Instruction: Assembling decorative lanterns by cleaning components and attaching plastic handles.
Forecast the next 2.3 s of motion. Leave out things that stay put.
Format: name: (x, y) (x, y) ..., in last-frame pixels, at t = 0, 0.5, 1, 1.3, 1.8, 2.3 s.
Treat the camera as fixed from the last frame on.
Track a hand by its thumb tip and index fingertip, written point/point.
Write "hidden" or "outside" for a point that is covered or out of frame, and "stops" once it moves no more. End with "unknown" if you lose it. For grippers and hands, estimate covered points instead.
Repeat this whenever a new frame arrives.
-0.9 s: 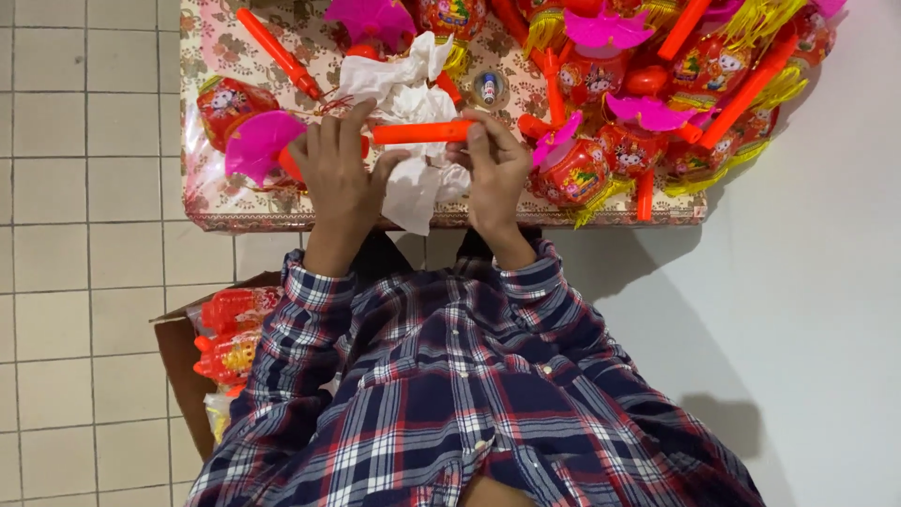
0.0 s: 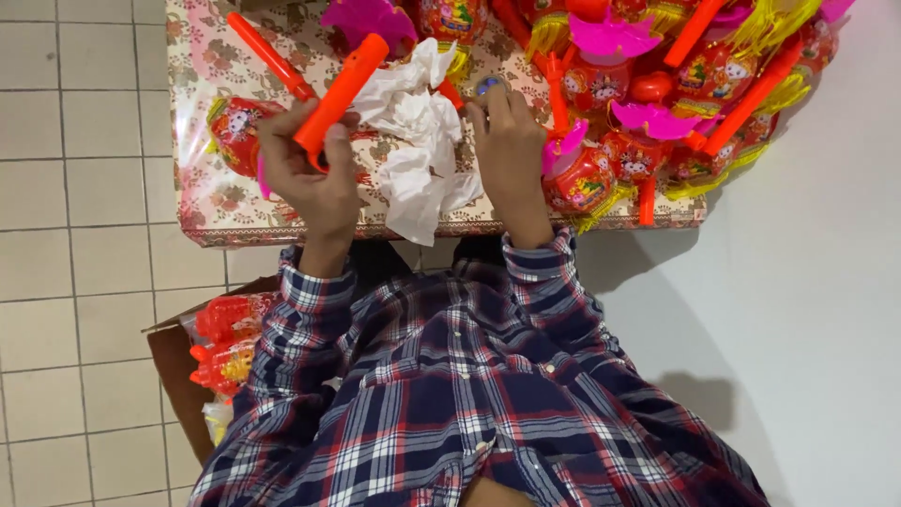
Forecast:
red plastic handle tube: (342, 90) (341, 108) (400, 124) (478, 109) (456, 161) (468, 160)
red plastic handle end piece: (317, 158) (310, 166) (331, 170) (353, 171) (367, 165) (376, 164)
left hand: (334, 124)/(315, 113) (346, 139)/(323, 134) (393, 157)/(371, 135) (429, 195)/(398, 132) (419, 177)/(410, 147) (434, 176)/(428, 154)
right hand: (469, 107)/(484, 109) (469, 100)/(474, 93) (422, 124)/(392, 96) (483, 112)/(461, 99) (449, 165)/(436, 147) (463, 169)/(452, 147)

